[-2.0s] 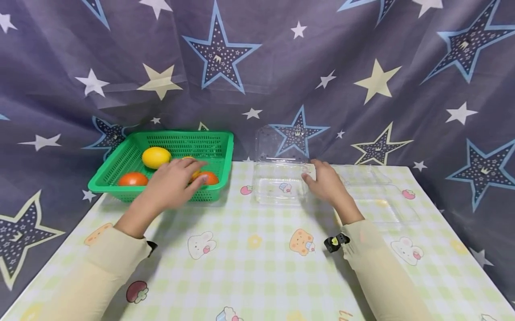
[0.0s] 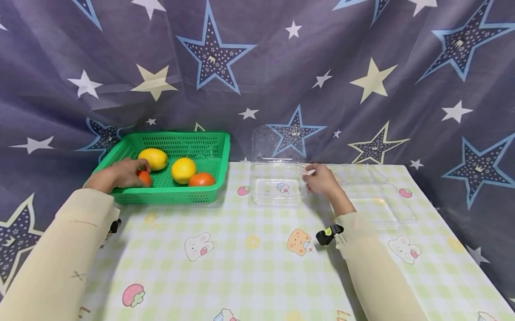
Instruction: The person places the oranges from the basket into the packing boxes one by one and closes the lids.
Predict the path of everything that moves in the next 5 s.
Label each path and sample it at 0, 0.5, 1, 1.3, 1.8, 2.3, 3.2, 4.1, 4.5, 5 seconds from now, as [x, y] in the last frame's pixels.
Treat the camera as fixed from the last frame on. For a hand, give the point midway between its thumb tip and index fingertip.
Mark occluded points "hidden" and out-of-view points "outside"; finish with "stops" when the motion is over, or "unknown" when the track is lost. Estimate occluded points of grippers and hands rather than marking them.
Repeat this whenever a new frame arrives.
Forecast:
red-orange round fruit: [144, 178] [147, 162] [158, 144] [172, 144] [207, 149] [237, 152] [270, 170] [274, 181] stops
left hand: [144, 179] [150, 163] [161, 145] [173, 146] [207, 151] [236, 154] [269, 171] [273, 185] [273, 180] [255, 167]

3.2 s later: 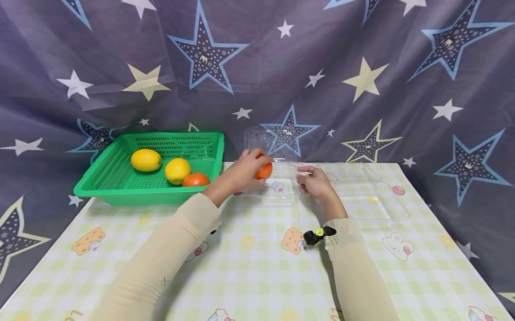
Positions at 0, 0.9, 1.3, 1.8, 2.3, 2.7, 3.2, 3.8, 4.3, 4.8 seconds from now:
red-orange round fruit: [264, 169] [267, 181] [269, 182] stops
yellow lemon: [178, 170] [178, 170] [178, 170] [178, 170] [178, 170] [178, 170] [182, 170] [183, 170] [179, 169] [180, 154]
left hand: [263, 171] [268, 184] [267, 180] [249, 167] [209, 156] [187, 156] [182, 169] [178, 172] [177, 170] [180, 157]

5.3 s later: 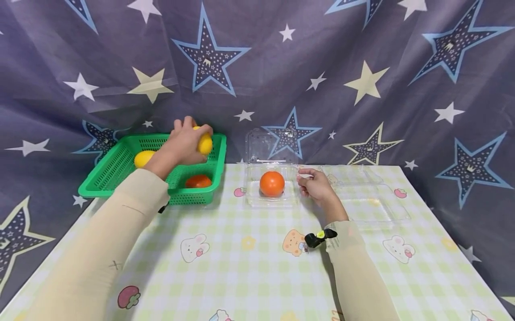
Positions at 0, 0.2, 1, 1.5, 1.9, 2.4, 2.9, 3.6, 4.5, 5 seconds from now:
yellow lemon: [204, 144] [218, 143] [265, 158] [284, 172] [291, 176] [288, 181] [288, 184] stops
left hand: [203, 147] [218, 148] [263, 164] [282, 174] [287, 178] [285, 182] [287, 185] [284, 185] [262, 149] [240, 144]

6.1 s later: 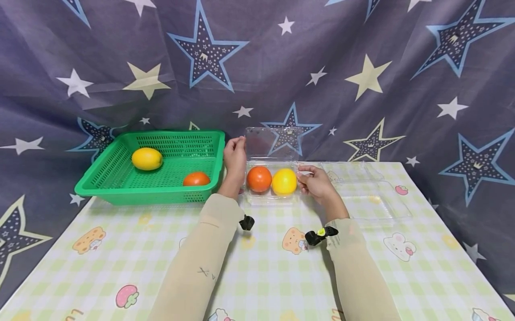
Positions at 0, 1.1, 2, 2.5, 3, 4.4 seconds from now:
left hand: [238, 139] [245, 151] [244, 181] [243, 191] stops

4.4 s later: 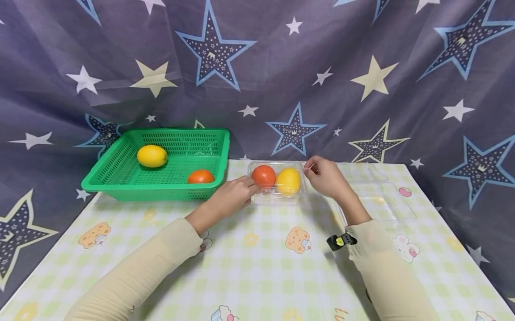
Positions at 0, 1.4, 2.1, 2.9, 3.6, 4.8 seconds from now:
red-orange round fruit: [264, 177] [264, 177] [264, 177] [265, 175] [264, 165] [263, 161]
yellow lemon: [288, 181] [288, 181] [288, 181] [287, 178] [285, 167] [285, 165]
clear plastic clamshell box: [276, 181] [276, 181] [276, 181] [276, 178] [275, 168] [274, 166]
left hand: [247, 193] [248, 192] [248, 192] [255, 191] [254, 176] [253, 168]
right hand: [298, 170] [293, 192] [294, 192] [281, 188] [277, 175] [282, 168]

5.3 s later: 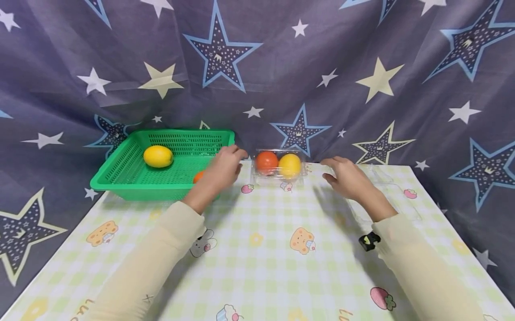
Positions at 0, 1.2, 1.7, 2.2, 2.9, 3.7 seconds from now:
clear plastic clamshell box: [378, 196] [378, 196] [378, 196] [372, 196] [367, 192] [360, 187]
left hand: [237, 161] [199, 167] [200, 172] stops
right hand: [315, 169] [396, 176] [385, 182] [378, 182] unknown

